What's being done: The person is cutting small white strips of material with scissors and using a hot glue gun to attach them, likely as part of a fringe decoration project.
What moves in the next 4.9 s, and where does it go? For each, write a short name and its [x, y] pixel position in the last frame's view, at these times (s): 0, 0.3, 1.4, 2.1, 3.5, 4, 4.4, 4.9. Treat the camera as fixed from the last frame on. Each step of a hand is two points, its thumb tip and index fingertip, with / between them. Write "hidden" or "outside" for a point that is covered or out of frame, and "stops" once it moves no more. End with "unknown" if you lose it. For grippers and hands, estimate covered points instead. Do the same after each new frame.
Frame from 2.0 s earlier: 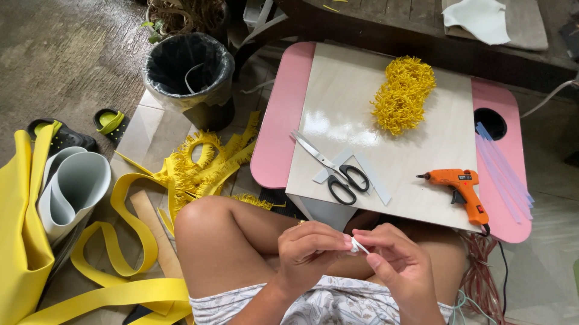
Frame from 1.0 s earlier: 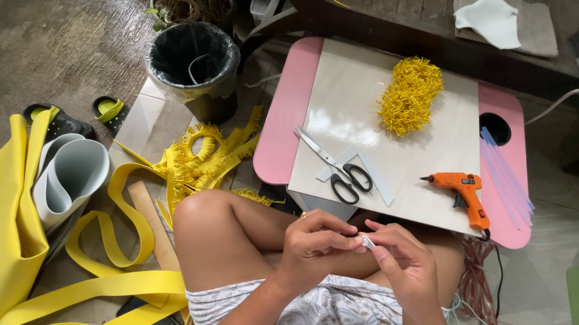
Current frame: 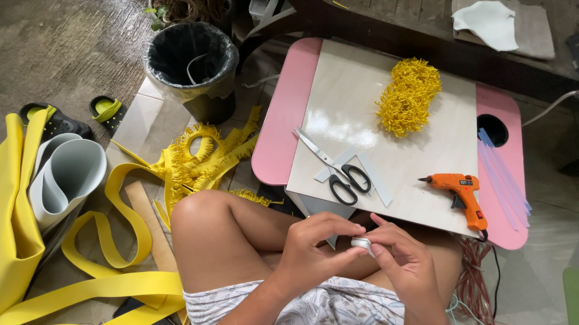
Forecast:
small rolled white foam strip: [361, 244] [361, 245] [367, 245] [366, 250] [371, 251] [367, 241] stops
left hand: [362, 250]/[360, 232] [365, 253]/[360, 240] [363, 253]/[367, 237] [362, 257]/[367, 243] [367, 253]/[369, 239] [364, 251]/[362, 234] [363, 248]/[362, 237] [363, 251]/[364, 238]
right hand: [373, 250]/[365, 244] [369, 251]/[367, 245] [372, 253]/[376, 239] [372, 256]/[378, 247] [370, 251]/[378, 249] [373, 247]/[376, 237] [373, 248]/[378, 240] [374, 251]/[380, 247]

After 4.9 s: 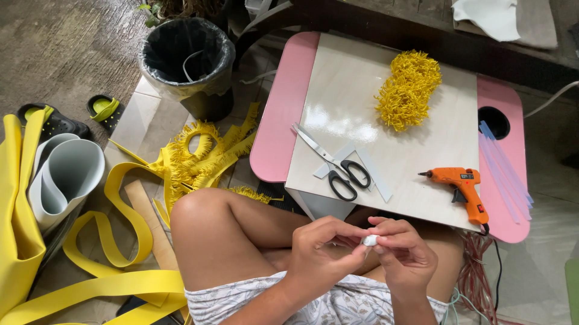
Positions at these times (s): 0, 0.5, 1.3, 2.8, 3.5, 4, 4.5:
small rolled white foam strip: [370, 240] [372, 246] [375, 245] [372, 238] [373, 238] [372, 232] [389, 236]
left hand: [363, 249]/[363, 236] [362, 252]/[366, 244] [365, 258]/[371, 241] [368, 248]/[361, 220] [364, 248]/[363, 237] [363, 236]/[361, 225] [383, 250]/[365, 238]
right hand: [374, 248]/[380, 244] [372, 250]/[384, 252] [370, 251]/[386, 258] [374, 246]/[380, 236] [372, 245]/[382, 241] [377, 242]/[380, 231] [394, 243]/[409, 219]

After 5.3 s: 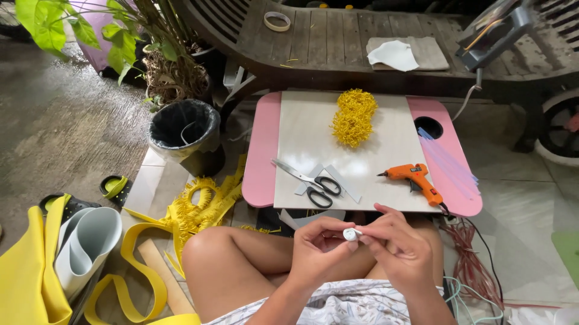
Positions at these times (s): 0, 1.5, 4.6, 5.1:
small rolled white foam strip: [350, 235] [353, 257] [300, 181] [329, 179]
left hand: [354, 248]/[350, 227] [354, 264]/[347, 255] [308, 187]/[303, 176] [335, 188]/[327, 172]
right hand: [362, 242]/[358, 234] [373, 273]/[356, 252] [365, 237]/[364, 235] [412, 197]/[420, 184]

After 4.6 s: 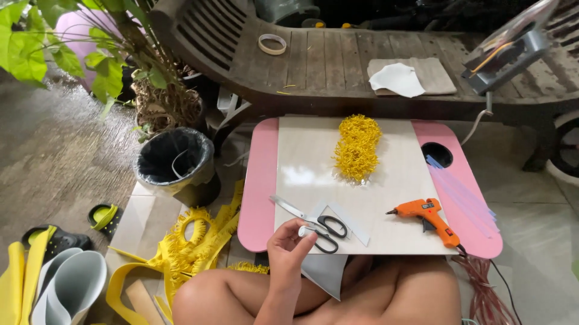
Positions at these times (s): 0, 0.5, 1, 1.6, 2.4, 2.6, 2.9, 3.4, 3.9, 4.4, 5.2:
small rolled white foam strip: [304, 231] [338, 232] [352, 237] [328, 234] [323, 234] [323, 235] [322, 235] [319, 234] [317, 234] [311, 233] [325, 251]
orange hot glue gun: [424, 212] [414, 212] [453, 212] [400, 223] [392, 252] [390, 252] [384, 257] [381, 259] [378, 263] [388, 243] [386, 205]
left hand: [313, 238]/[307, 224] [345, 243]/[335, 224] [355, 249]/[347, 239] [331, 245]/[322, 236] [327, 247]/[318, 237] [329, 247]/[320, 236] [328, 247]/[320, 236] [326, 247]/[317, 237] [325, 246]/[315, 235] [319, 244]/[308, 233] [327, 263]/[312, 252]
right hand: [380, 299]/[379, 296] [424, 235]/[432, 219] [428, 244]/[436, 221] [381, 252]/[385, 235] [386, 268]/[390, 252] [384, 269]/[389, 252] [377, 271]/[385, 247] [375, 272]/[384, 248] [371, 275]/[381, 251] [387, 255]/[400, 240] [388, 221]/[391, 210]

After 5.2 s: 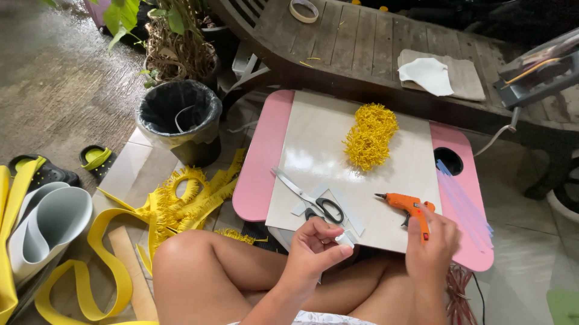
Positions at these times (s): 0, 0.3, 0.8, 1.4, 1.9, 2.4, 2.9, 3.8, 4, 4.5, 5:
small rolled white foam strip: [345, 239] [347, 244] [344, 248] [343, 248] [345, 248] [341, 246] [344, 249] [339, 255] [266, 215] [265, 225] [294, 235]
long flat white foam strip: [347, 212] [347, 212] [347, 212] [347, 212] [347, 212] [347, 212] [347, 212] [347, 212] [347, 212] [349, 209] [298, 251]
left hand: [345, 252]/[331, 238] [347, 258]/[332, 243] [345, 263]/[334, 245] [347, 262]/[334, 246] [349, 262]/[335, 245] [350, 264]/[344, 242] [354, 266]/[344, 249] [345, 269]/[338, 251] [270, 222]/[263, 210] [271, 230]/[263, 219] [300, 244]/[297, 231]
right hand: [411, 223]/[415, 213] [401, 271]/[349, 233] [395, 276]/[345, 238] [377, 282]/[344, 240] [373, 279]/[346, 241] [368, 286]/[345, 242] [383, 295]/[351, 246] [374, 257]/[370, 264] [399, 246]/[390, 262] [359, 231]/[365, 226] [308, 271]/[312, 270]

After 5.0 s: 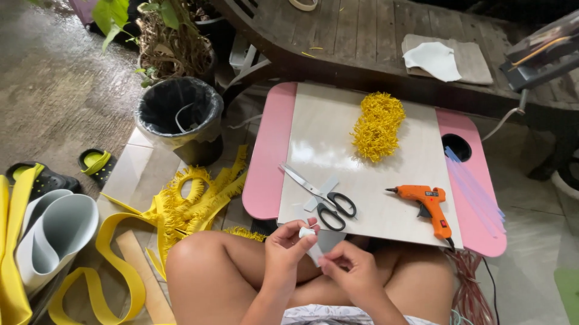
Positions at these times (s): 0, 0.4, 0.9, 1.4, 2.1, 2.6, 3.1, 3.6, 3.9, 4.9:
small rolled white foam strip: [307, 233] [315, 241] [295, 195] [325, 217] [320, 213] [327, 217] [327, 218] [327, 217] [341, 230] [327, 256]
black-handled scissors: [322, 197] [324, 195] [353, 196] [380, 199] [352, 246] [344, 249] [343, 247] [344, 244] [381, 233] [329, 190]
long flat white foam strip: [313, 250] [312, 217] [298, 207] [329, 199] [308, 209] [313, 213] [313, 214] [313, 212] [327, 220] [323, 242]
left hand: [314, 242]/[310, 229] [323, 254]/[316, 238] [305, 198]/[298, 189] [336, 224]/[328, 215] [330, 216]/[320, 203] [338, 221]/[327, 211] [338, 221]/[328, 211] [339, 220]/[328, 208] [350, 241]/[344, 224] [335, 272]/[329, 255]
right hand: [323, 267]/[326, 266] [336, 217]/[335, 194] [352, 220]/[346, 192] [352, 222]/[365, 199] [342, 261]/[341, 245] [331, 261]/[331, 247] [332, 260]/[333, 249] [333, 260]/[334, 250] [365, 244]/[366, 233] [336, 207]/[334, 190]

